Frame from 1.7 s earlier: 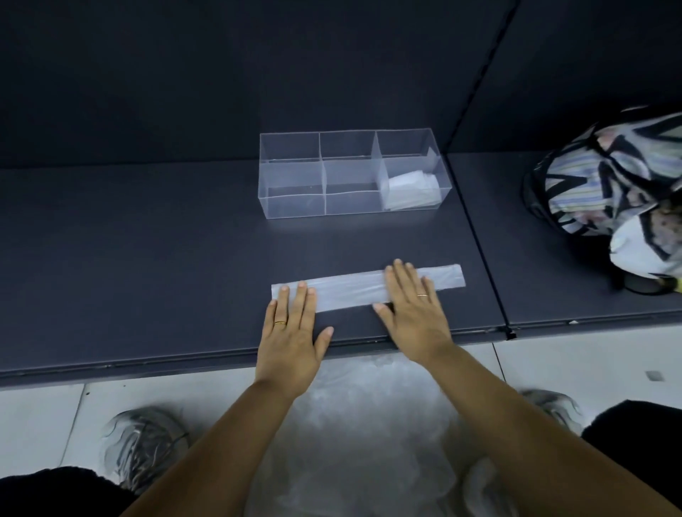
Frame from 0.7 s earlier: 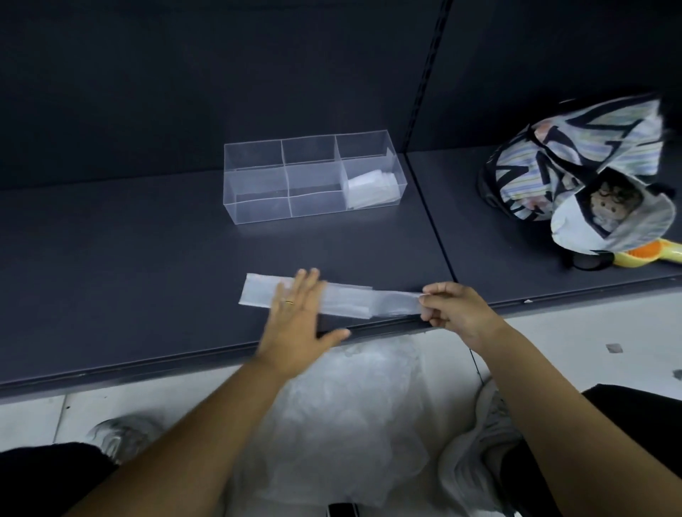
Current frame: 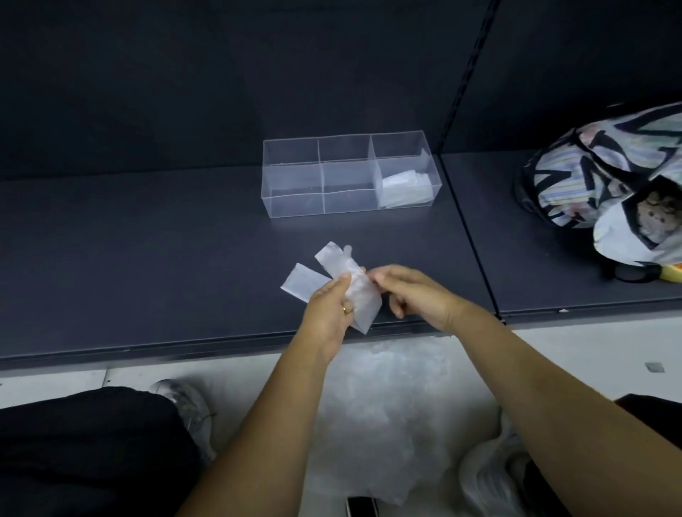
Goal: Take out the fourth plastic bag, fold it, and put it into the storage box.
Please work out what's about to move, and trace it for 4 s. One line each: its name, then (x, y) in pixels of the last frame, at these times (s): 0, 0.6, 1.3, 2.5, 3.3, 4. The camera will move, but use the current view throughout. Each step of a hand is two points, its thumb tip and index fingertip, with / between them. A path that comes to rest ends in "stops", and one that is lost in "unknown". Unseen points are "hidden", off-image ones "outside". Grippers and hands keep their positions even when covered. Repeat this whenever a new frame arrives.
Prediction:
translucent plastic bag: (346, 286) (333, 300) (337, 299) (338, 287) (337, 286) (349, 305)
left hand: (348, 277)/(363, 274) (283, 279)/(290, 273) (344, 325)/(353, 300) (328, 277)/(306, 248) (336, 287)/(316, 267) (356, 353)/(356, 306)
right hand: (375, 276)/(366, 279) (368, 307)/(368, 298) (375, 305)/(375, 299) (351, 289)/(357, 284) (349, 306)/(352, 283) (372, 344)/(362, 337)

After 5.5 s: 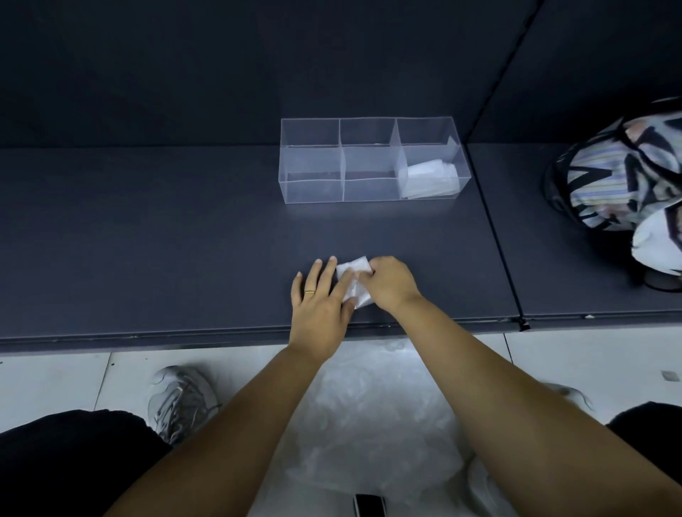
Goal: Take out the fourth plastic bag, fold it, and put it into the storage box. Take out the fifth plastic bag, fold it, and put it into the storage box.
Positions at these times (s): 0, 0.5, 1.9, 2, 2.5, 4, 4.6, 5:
translucent plastic bag: (357, 281) (359, 283) (439, 160) (427, 163) (422, 176) stops
translucent plastic bag: hidden hidden hidden hidden hidden (421, 328) (364, 324) (430, 308)
left hand: (348, 294)/(348, 266) (357, 298)/(338, 256) (376, 176)/(373, 167) (388, 190)/(370, 163) (378, 249)/(355, 215) (402, 307)/(401, 294) (301, 272)/(276, 275) (487, 349)/(445, 223)
right hand: (360, 270)/(362, 279) (385, 284)/(402, 274) (446, 148)/(451, 158) (436, 153)/(446, 159) (433, 167)/(450, 159) (491, 219)/(467, 233) (423, 311)/(437, 331) (493, 262)/(487, 283)

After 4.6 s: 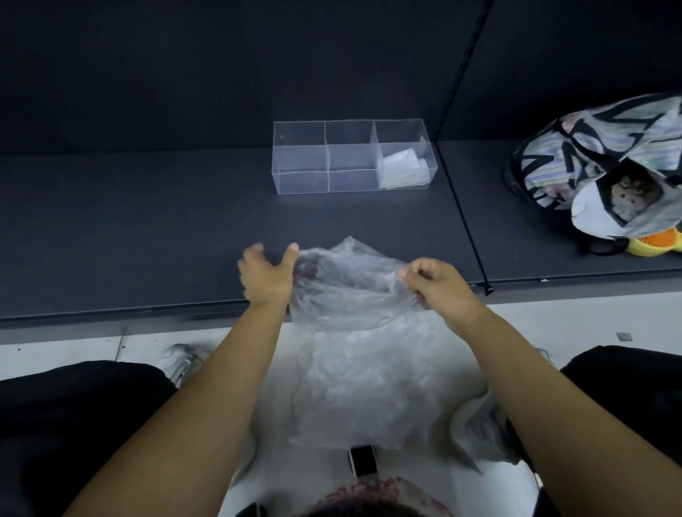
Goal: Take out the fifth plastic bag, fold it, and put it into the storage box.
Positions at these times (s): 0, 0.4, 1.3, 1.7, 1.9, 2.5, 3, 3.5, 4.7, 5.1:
translucent plastic bag: (350, 286) (397, 255) (370, 189) (418, 182) (413, 164) (362, 207) (351, 238) stops
left hand: (294, 245)/(273, 251) (434, 269)/(403, 185) (301, 104)/(317, 125) (419, 81)/(396, 50) (418, 75)/(414, 89) (328, 169)/(329, 177) (300, 197)/(303, 206) (321, 238)/(314, 252) (300, 264)/(300, 268) (310, 277)/(306, 270)
right hand: (397, 270)/(409, 284) (447, 220)/(443, 237) (472, 122)/(468, 132) (423, 55)/(416, 74) (447, 34)/(441, 43) (431, 173)/(433, 185) (453, 191)/(458, 185) (394, 259)/(400, 237) (453, 250)/(456, 244) (451, 246)/(453, 245)

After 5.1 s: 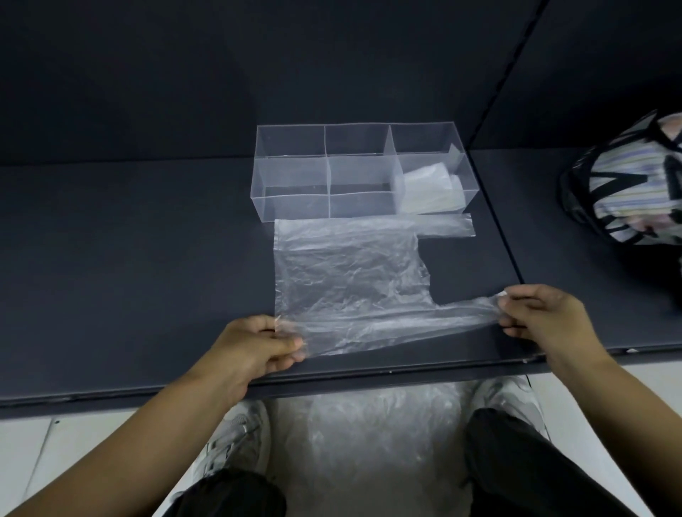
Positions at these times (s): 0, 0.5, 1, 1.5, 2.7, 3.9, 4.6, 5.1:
translucent plastic bag: (357, 282) (362, 297) (364, 300) (357, 304) (357, 276) (356, 277) (358, 285) (359, 282)
left hand: (303, 344)/(297, 332) (292, 311)/(273, 282) (320, 328)/(304, 278) (317, 386)/(320, 376) (288, 274)/(295, 264) (341, 329)/(321, 268) (326, 322)/(331, 308) (284, 290)/(286, 294)
right hand: (499, 298)/(501, 296) (493, 291)/(493, 251) (434, 297)/(449, 261) (355, 407)/(345, 350) (449, 237)/(459, 251) (403, 299)/(408, 278) (364, 364)/(367, 291) (409, 267)/(414, 283)

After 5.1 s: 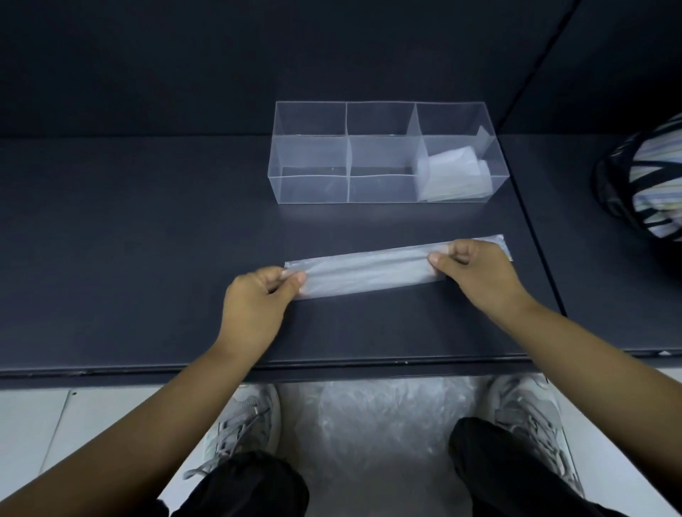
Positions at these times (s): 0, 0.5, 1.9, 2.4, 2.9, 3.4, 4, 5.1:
translucent plastic bag: (378, 270) (384, 266) (409, 284) (400, 287) (403, 296) (425, 298) (427, 298) (400, 298)
left hand: (300, 274)/(302, 279) (364, 315)/(348, 263) (343, 312)/(347, 273) (482, 307)/(499, 294) (397, 266)/(408, 256) (418, 336)/(406, 276) (411, 328)/(402, 275) (407, 269)/(427, 273)
right hand: (430, 256)/(435, 273) (428, 251)/(439, 266) (513, 289)/(519, 290) (483, 293)/(490, 287) (461, 256)/(441, 253) (514, 322)/(526, 298) (517, 333)/(520, 325) (424, 326)/(429, 315)

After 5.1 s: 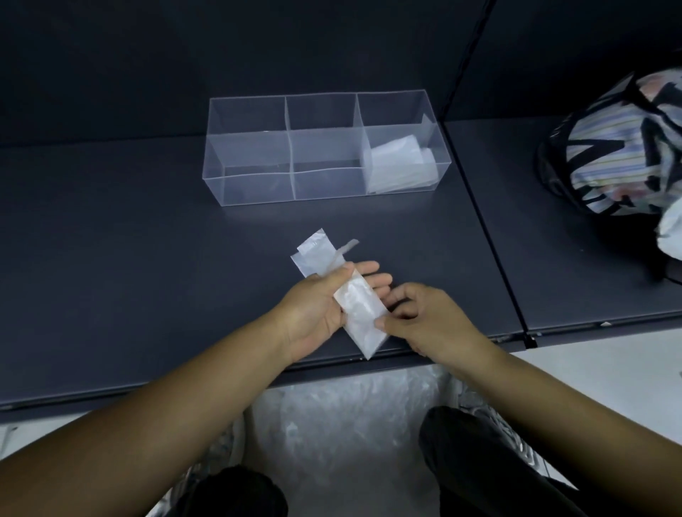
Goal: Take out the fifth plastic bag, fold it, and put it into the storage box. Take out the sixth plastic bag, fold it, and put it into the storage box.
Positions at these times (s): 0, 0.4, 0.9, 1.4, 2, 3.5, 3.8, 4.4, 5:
translucent plastic bag: (350, 294) (346, 298) (350, 293) (345, 277) (345, 277) (404, 145) (390, 151) (390, 158) (390, 158)
left hand: (353, 264)/(376, 266) (284, 212)/(288, 199) (359, 332)/(363, 310) (331, 276)/(327, 299) (347, 290)/(336, 243) (336, 202)/(325, 154) (340, 220)/(326, 162) (340, 337)/(329, 283) (311, 273)/(342, 276)
right hand: (375, 320)/(380, 308) (382, 322)/(392, 314) (391, 298)/(392, 298) (360, 282)/(363, 284) (354, 270)/(357, 275) (407, 144)/(425, 140) (385, 157)/(408, 149) (374, 485)/(355, 415) (383, 276)/(402, 292)

